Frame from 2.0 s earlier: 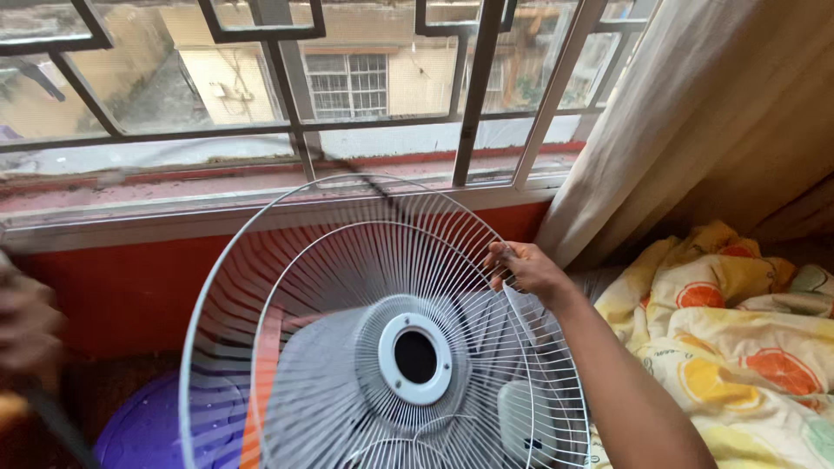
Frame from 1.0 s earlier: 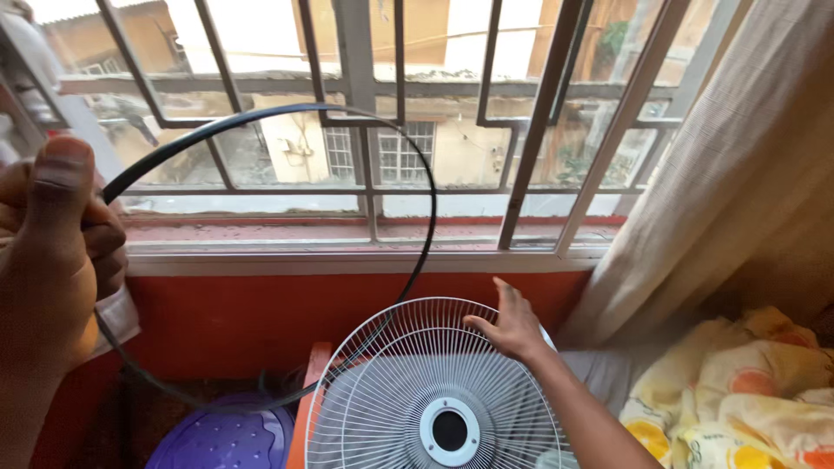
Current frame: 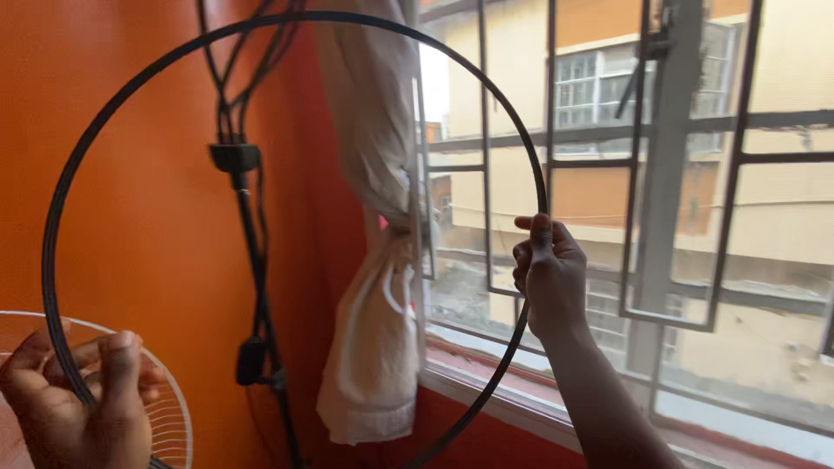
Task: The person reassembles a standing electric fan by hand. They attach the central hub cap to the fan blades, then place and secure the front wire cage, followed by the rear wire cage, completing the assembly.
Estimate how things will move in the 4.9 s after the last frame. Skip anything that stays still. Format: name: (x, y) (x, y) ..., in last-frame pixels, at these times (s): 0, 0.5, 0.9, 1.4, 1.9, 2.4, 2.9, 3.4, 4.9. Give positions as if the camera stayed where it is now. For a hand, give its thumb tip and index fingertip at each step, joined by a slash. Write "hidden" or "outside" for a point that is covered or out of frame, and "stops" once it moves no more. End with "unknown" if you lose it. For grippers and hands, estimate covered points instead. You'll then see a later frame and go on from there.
black plastic rim ring: (293, 258) outside outside outside outside outside outside outside outside
left hand: (117, 327)/(56, 323) outside outside outside outside outside outside outside outside
right hand: (542, 217)/(518, 222) (261, 209)/(249, 226) (167, 316)/(164, 317) (172, 339)/(180, 328) (175, 340)/(178, 337) (176, 349)/(179, 344) (168, 350)/(172, 343) (167, 349)/(170, 341) (150, 352)/(158, 346)

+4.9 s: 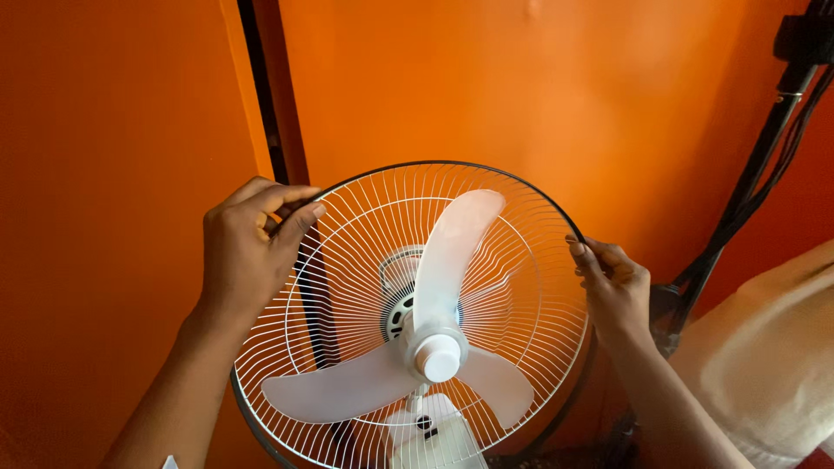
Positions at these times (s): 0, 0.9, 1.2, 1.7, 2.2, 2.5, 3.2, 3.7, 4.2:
black plastic rim ring: (414, 326) (408, 306) (412, 300) (415, 307) (415, 311) (412, 310) (426, 322) (419, 304) (416, 307)
left hand: (322, 206)/(313, 192) (316, 192)/(307, 185) (304, 196)/(296, 190) (282, 231)/(270, 221) (247, 275)/(245, 265) (234, 330)/(235, 311) (257, 382)/(258, 376) (246, 367)/(245, 358) (245, 361)/(244, 353)
right hand: (574, 247)/(571, 243) (580, 270)/(574, 258) (582, 313)/(573, 305) (584, 309)/(571, 303) (583, 298)/(569, 294) (583, 298)/(570, 294) (588, 294)/(573, 295) stops

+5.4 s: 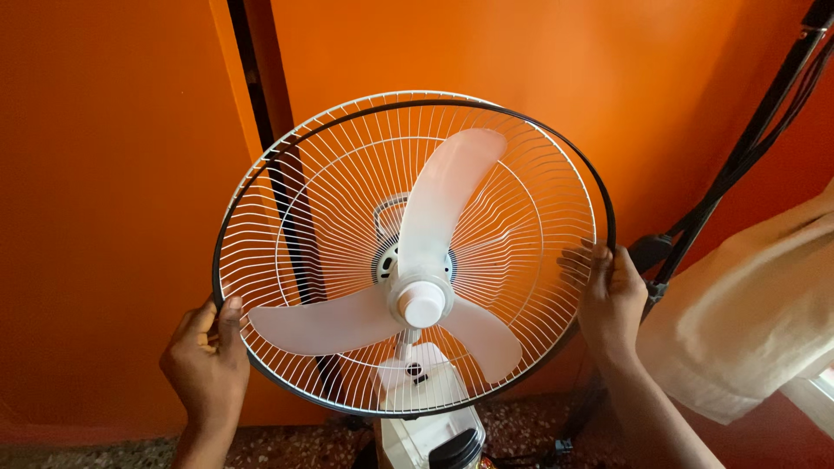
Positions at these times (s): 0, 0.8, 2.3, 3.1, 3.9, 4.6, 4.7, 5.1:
white wire front fan cage with black center cap: (494, 425) (394, 320) hidden hidden hidden hidden hidden hidden
left hand: (235, 304)/(232, 295) (219, 252)/(214, 240) (492, 103)/(497, 97) (528, 110)/(507, 104) (509, 105)/(501, 91) (452, 95)/(450, 87) (452, 99)/(449, 89) (302, 146)/(300, 132)
right hand: (602, 247)/(587, 252) (601, 243)/(582, 247) (605, 236)/(585, 247) (603, 216)/(580, 220) (598, 215)/(578, 223) (587, 214)/(578, 201) (586, 221)/(575, 205) (583, 290)/(585, 300)

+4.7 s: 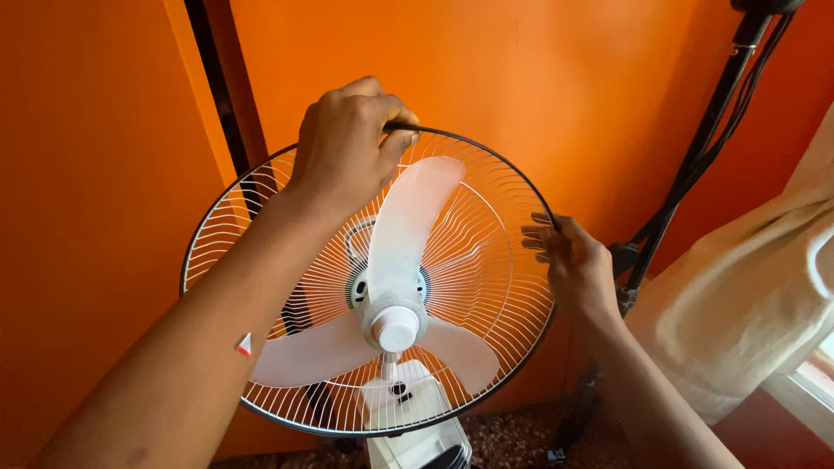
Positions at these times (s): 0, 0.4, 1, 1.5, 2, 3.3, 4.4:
black plastic rim ring: (370, 281) (392, 285) (379, 279) (381, 289) (374, 295) (376, 271) (376, 271)
left hand: (410, 133)/(407, 125) (275, 183)/(274, 171) (218, 378)/(210, 372) (242, 408)/(235, 417) (206, 366)/(197, 356) (402, 301)/(346, 256) outside
right hand: (550, 235)/(539, 221) (557, 301)/(561, 311) (540, 326)/(547, 341) (526, 355)/(528, 350) (521, 354)/(528, 362) (651, 341)/(652, 321) outside

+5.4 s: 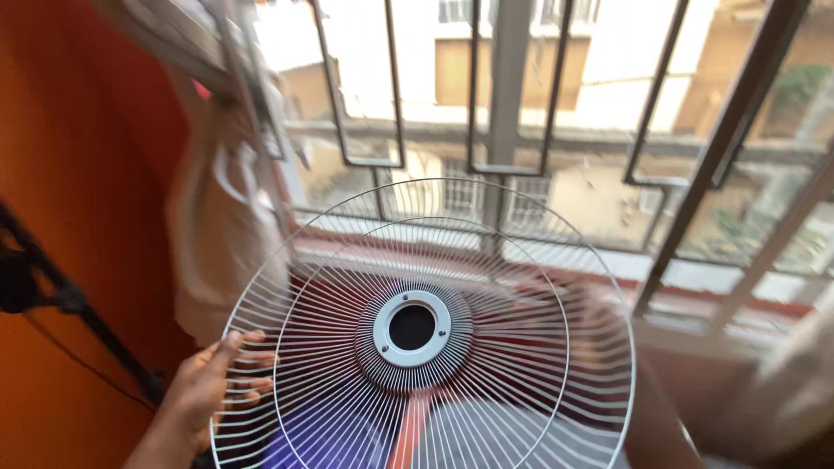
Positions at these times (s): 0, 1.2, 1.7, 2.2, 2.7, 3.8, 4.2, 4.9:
left hand: (235, 334)/(264, 341) outside unknown
right hand: (574, 254)/(541, 250) (130, 231)/(100, 240) outside outside outside outside outside outside

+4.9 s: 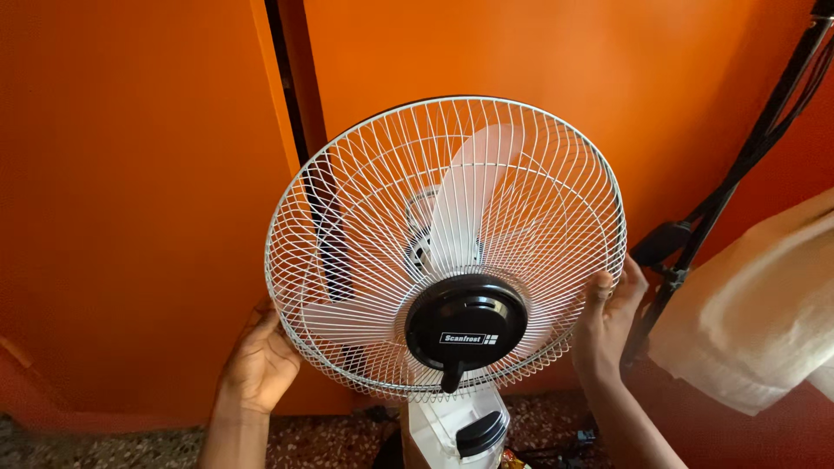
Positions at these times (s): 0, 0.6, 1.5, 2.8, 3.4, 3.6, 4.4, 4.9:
black plastic rim ring: (446, 242) (446, 242) (446, 242) (446, 242) (446, 242) (446, 242) (422, 248) (422, 245)
left hand: (276, 305)/(281, 291) (267, 304)/(272, 289) (256, 298)/(287, 280) (257, 294)/(271, 281) (286, 179)/(298, 171) (295, 168)/(304, 165) (486, 164)/(394, 86) (485, 151)/(405, 82)
right hand: (601, 280)/(624, 258) (542, 304)/(619, 275) (417, 352)/(474, 278) (430, 364)/(482, 283) (424, 365)/(480, 284) (424, 369)/(480, 282) (415, 372)/(472, 284) (416, 364)/(493, 279)

